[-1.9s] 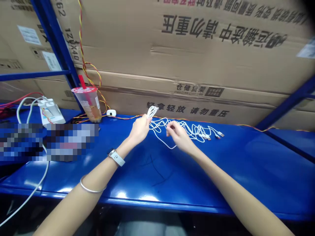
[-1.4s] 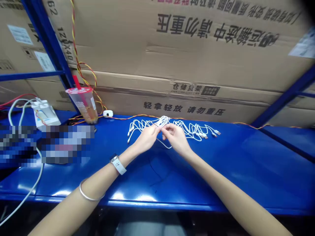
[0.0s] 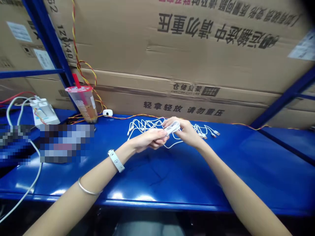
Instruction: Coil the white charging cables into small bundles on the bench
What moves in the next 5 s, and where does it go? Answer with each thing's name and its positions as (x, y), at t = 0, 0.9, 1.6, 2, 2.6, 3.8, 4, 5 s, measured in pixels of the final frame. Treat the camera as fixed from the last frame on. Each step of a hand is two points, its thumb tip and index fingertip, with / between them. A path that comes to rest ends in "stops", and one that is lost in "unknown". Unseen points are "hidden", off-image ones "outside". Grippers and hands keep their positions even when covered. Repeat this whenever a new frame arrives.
white charging cable: (170, 128) (164, 121) (162, 130) (163, 133) (163, 129) (162, 134) (164, 134) (173, 140)
left hand: (170, 132)/(165, 141) (162, 124)/(161, 132) (160, 135)/(157, 135) (158, 137)/(157, 136) (159, 132)/(158, 132) (166, 138)/(164, 135) (166, 137)/(161, 134) (164, 139)/(170, 136)
right hand: (168, 127)/(165, 130) (165, 128)/(161, 130) (165, 136)/(164, 141) (168, 139)/(168, 145) (166, 128)/(170, 135) (163, 130)/(167, 133) (163, 129)/(167, 132) (165, 134)/(164, 131)

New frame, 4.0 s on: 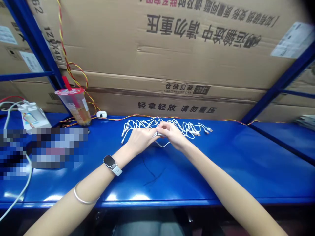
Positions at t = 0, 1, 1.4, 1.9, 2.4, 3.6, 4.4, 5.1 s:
white charging cable: (157, 134) (167, 138) (159, 118) (160, 124) (161, 126) (161, 131) (109, 115) (99, 131)
white charging cable: hidden hidden hidden hidden hidden hidden (157, 136) (150, 127)
left hand: (159, 136)/(155, 133) (157, 138)/(163, 135) (156, 121)/(158, 123) (160, 122)/(163, 127) (161, 124)/(163, 128) (165, 136)/(164, 139) (113, 118)/(110, 121) (136, 122)/(132, 125)
right hand: (156, 128)/(160, 131) (158, 133)/(157, 130) (157, 127)/(155, 123) (161, 127)/(159, 123) (161, 130)/(159, 125) (162, 136)/(161, 129) (157, 140)/(156, 142) (158, 133)/(158, 134)

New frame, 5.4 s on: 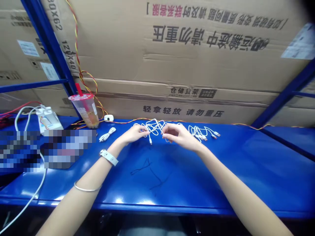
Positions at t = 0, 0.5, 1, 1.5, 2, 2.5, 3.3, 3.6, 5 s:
white charging cable: (156, 130) (152, 131) (144, 133) (159, 130) (153, 125) (146, 118) (152, 132) (149, 133) (143, 129)
left hand: (152, 132)/(151, 134) (142, 111)/(153, 117) (137, 111)/(143, 115) (160, 135)/(159, 137) (150, 122)/(147, 129) unknown
right hand: (163, 135)/(164, 136) (161, 138)/(162, 141) (165, 146)/(166, 147) (167, 130)/(167, 134) (173, 140)/(173, 142) (190, 125)/(188, 128) (160, 144)/(158, 149) (167, 144)/(166, 148) (159, 141)/(159, 136)

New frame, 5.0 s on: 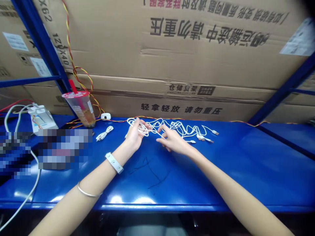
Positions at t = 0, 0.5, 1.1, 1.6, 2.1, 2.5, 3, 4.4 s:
white charging cable: (141, 127) (131, 122) (138, 124) (149, 132) (140, 126) (143, 128) (136, 122) (154, 136)
left hand: (140, 118)/(145, 123) (129, 111)/(133, 114) (145, 117)/(144, 120) (158, 131)/(158, 136) (147, 120)/(147, 122) (141, 114)/(149, 120) (136, 111)/(139, 109) (164, 137)/(163, 141)
right hand: (157, 140)/(157, 135) (181, 138)/(184, 142) (194, 114)/(192, 118) (181, 110)/(176, 116) (181, 113)/(179, 116) (155, 138)/(150, 136) (161, 134)/(163, 136) (158, 131)/(160, 128)

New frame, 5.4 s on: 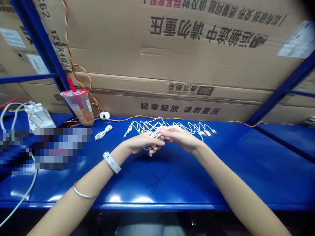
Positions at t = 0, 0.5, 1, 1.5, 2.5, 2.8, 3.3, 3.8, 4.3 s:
white charging cable: (154, 139) (154, 141) (159, 139) (161, 134) (160, 131) (148, 114) (141, 113) (144, 116) (158, 124)
black twist tie: (138, 166) (138, 166) (138, 166) (138, 166) (138, 166) (138, 166) (139, 163) (160, 128) (159, 130)
left hand: (166, 144)/(162, 144) (166, 144)/(162, 144) (163, 130)/(167, 144) (169, 135)/(165, 143) (160, 136)/(159, 134) (148, 120)/(149, 124) (143, 116)/(144, 120) (147, 119)/(147, 124) (161, 127)/(159, 134)
right hand: (161, 131)/(163, 141) (160, 127)/(160, 137) (161, 128)/(165, 139) (161, 125)/(166, 133) (163, 123)/(167, 122) (155, 144)/(154, 140) (152, 156)/(153, 156) (162, 131)/(163, 134) (159, 131)/(161, 135)

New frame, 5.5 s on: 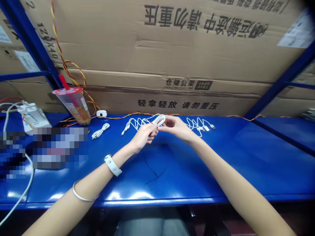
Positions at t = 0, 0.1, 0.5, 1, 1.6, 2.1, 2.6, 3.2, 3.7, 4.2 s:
white charging cable: (158, 122) (161, 123) (167, 135) (163, 123) (157, 120) (160, 122) (159, 124) (154, 126) (159, 130) (162, 131)
left hand: (158, 124)/(156, 132) (160, 125)/(157, 133) (167, 136)/(161, 144) (162, 126)/(159, 135) (154, 122)/(153, 129) (155, 128)/(153, 130) (152, 128)/(153, 129) (157, 130)/(158, 134) (157, 134)/(155, 135) (155, 132)/(159, 127)
right hand: (158, 128)/(159, 126) (159, 129)/(160, 127) (168, 132)/(157, 118) (166, 123)/(163, 127) (158, 127)/(155, 131) (158, 130)/(160, 135) (157, 131)/(160, 134) (157, 127)/(156, 125) (157, 127)/(158, 130) (157, 128)/(157, 128)

